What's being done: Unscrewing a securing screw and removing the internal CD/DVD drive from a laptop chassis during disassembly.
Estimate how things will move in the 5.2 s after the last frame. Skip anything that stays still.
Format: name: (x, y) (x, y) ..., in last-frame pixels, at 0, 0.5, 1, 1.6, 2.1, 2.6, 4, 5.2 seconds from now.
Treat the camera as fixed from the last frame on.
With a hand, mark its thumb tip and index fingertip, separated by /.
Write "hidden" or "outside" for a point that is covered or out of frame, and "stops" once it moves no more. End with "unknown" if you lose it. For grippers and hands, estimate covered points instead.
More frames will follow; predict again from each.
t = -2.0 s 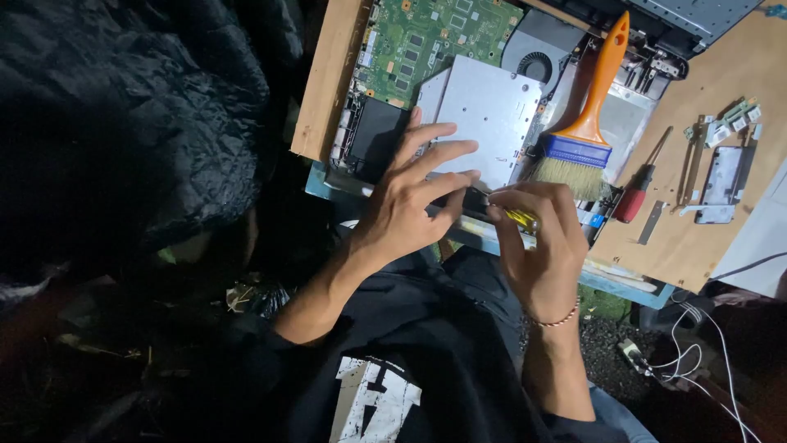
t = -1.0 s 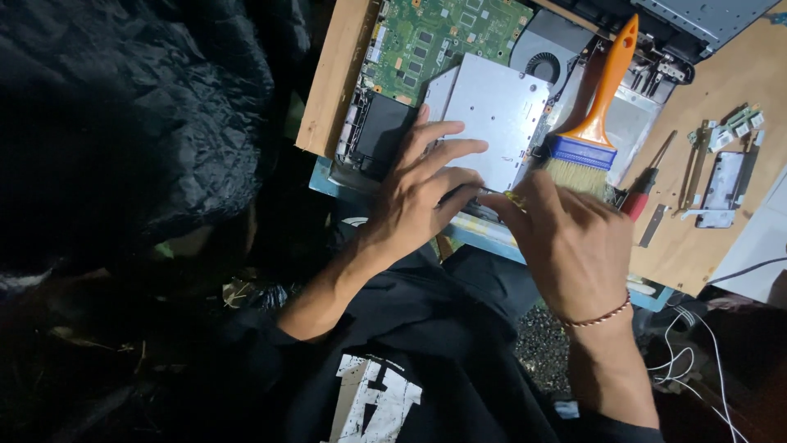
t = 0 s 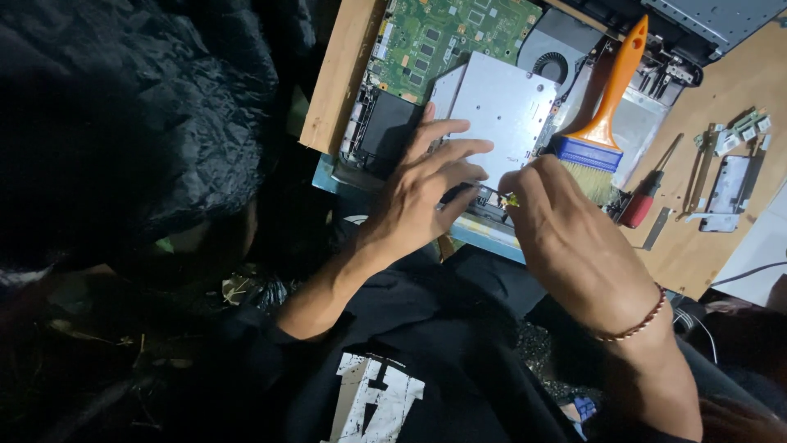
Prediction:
small yellow-handled screwdriver: (508, 198) (489, 188) (496, 194) (490, 190) (505, 187) (493, 189) (489, 187) (479, 185)
right hand: (519, 208)/(511, 193) (499, 194)/(507, 185) (495, 206)/(502, 189) (497, 203)/(502, 191) (487, 198)/(532, 176) (493, 198)/(530, 194) (493, 190)/(499, 197) (485, 191)/(491, 181)

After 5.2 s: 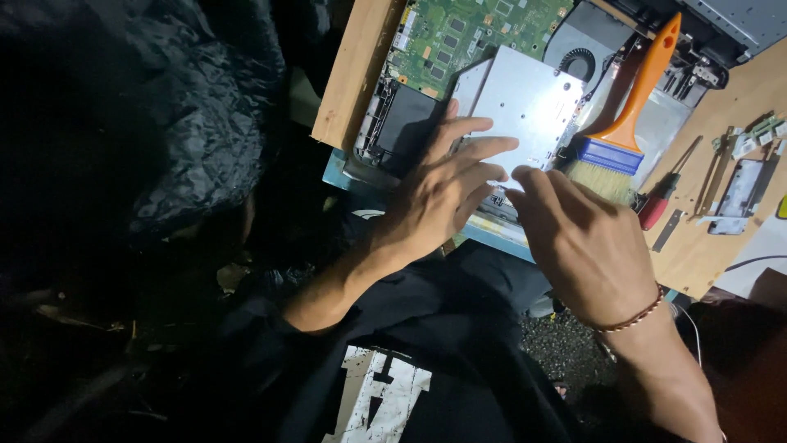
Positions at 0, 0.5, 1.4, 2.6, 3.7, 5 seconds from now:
silver CD/DVD drive: (514, 114) (513, 114) (516, 116) (525, 130) (520, 122) (518, 119)
small yellow-handled screwdriver: (508, 190) (507, 189) (519, 198) (519, 202) (511, 191) (506, 189)
right hand: (513, 195)/(521, 186) (514, 195)/(521, 194) (527, 203)/(531, 200) (538, 194)/(540, 207) (546, 213)/(535, 197) (555, 223)/(533, 197)

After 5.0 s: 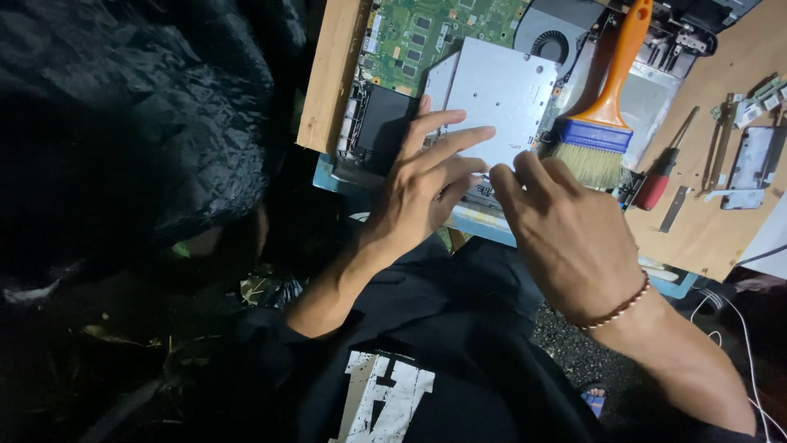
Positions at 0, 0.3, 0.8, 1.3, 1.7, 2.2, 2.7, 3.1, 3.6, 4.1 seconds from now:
silver CD/DVD drive: (489, 106) (492, 107) (491, 103) (492, 106) (498, 113) (501, 110) (506, 118) (503, 124) (501, 126) (509, 136)
small yellow-handled screwdriver: (486, 176) (491, 179) (508, 178) (527, 176) (545, 174) (610, 239) (619, 235) (621, 231) (614, 228) (604, 226)
left hand: (484, 170)/(487, 165) (484, 175)/(490, 166) (477, 173)/(484, 166) (479, 171)/(486, 166) (487, 172)/(490, 171) (492, 170)/(501, 142) (477, 180)/(541, 62) (481, 181)/(526, 65) (482, 185)/(521, 71) (493, 187)/(517, 107)
right hand: (539, 206)/(512, 182) (501, 186)/(522, 196) (557, 204)/(492, 153) (543, 201)/(494, 179) (547, 184)/(547, 179) (622, 231)/(620, 232) (631, 238)/(631, 234) (634, 238)/(631, 235) (630, 235)/(627, 232) (618, 232)/(620, 229)

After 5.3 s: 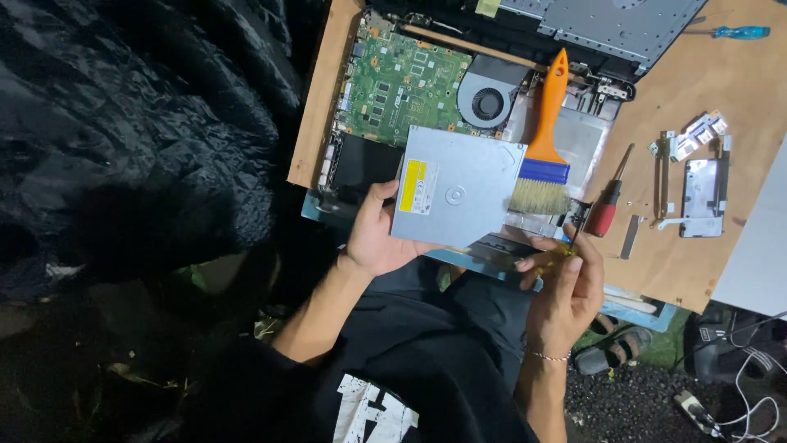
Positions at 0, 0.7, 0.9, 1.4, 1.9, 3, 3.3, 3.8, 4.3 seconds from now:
silver CD/DVD drive: (456, 191) (465, 194) (473, 204) (454, 213) (443, 207) stops
small yellow-handled screwdriver: (569, 250) (559, 252) (546, 250) (542, 252) (537, 251) (542, 283) hidden hidden hidden
left hand: (395, 177)/(431, 175) (435, 209)/(439, 197) (431, 228)/(423, 223) (430, 229)/(425, 246) (419, 223)/(387, 189) (419, 225)/(421, 206) (435, 247)/(423, 207) (434, 248)/(423, 210) (430, 263)/(427, 149)
right hand: (579, 259)/(573, 227) (562, 255)/(556, 235) (559, 250)/(553, 236) (503, 242)/(529, 259) (495, 229)/(518, 254) (503, 260)/(520, 293) (468, 258)/(484, 293) (477, 260)/(495, 285) (473, 261)/(501, 281)

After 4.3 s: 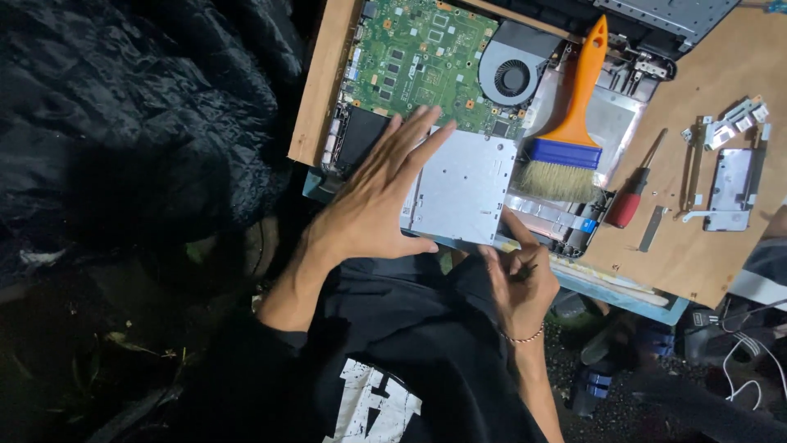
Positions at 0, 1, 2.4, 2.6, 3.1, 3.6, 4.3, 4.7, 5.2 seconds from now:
silver CD/DVD drive: (455, 186) (457, 185) (457, 186) (456, 186) (454, 187) (473, 180) (491, 168) stops
small yellow-handled screwdriver: hidden hidden hidden hidden hidden (537, 246) (563, 223) (563, 220) (577, 221)
left hand: (441, 249)/(447, 127) (440, 241)/(448, 134) (441, 244)/(447, 140) (444, 239)/(446, 140) (451, 247)/(436, 136) (393, 211)/(450, 179) (434, 175)/(455, 166) (429, 174)/(446, 170) (430, 164)/(439, 163)
right hand: (487, 249)/(516, 271) (494, 245)/(515, 274) (496, 245)/(515, 273) (497, 245)/(516, 275) (501, 246)/(520, 277) (496, 228)/(521, 249) (529, 194)/(540, 234) (526, 197)/(537, 234) (549, 208)/(554, 234)

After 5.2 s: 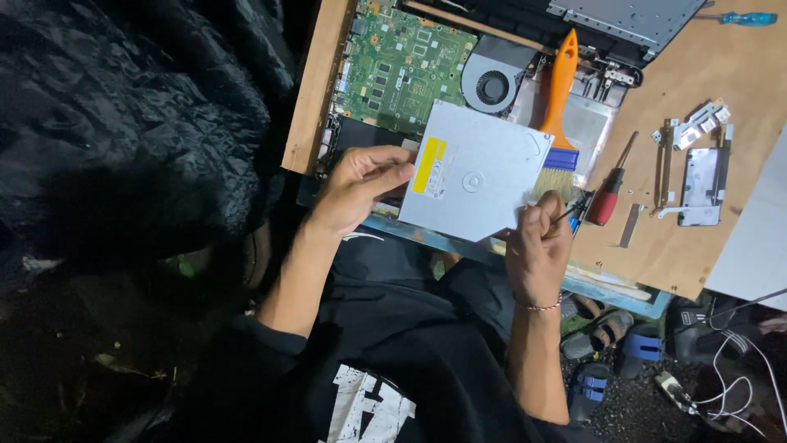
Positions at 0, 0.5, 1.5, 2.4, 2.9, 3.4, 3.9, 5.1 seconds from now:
silver CD/DVD drive: (475, 172) (449, 183) (444, 188) (460, 186) (460, 184) stops
small yellow-handled screwdriver: (557, 220) (534, 225) (519, 223) (523, 231) (522, 231) (521, 229) (522, 228) (528, 224)
left hand: (417, 169)/(426, 168) (414, 187)/(416, 144) (423, 173)/(426, 119) (429, 180)/(415, 135) (426, 177)/(412, 142) (426, 175)/(414, 141) (425, 176)/(411, 140) (422, 179)/(400, 127)
right hand: (531, 209)/(536, 234) (497, 212)/(520, 244) (495, 211)/(509, 221) (502, 203)/(515, 229) (499, 203)/(514, 229) (501, 201)/(515, 226) (501, 199)/(516, 227) (507, 197)/(518, 223)

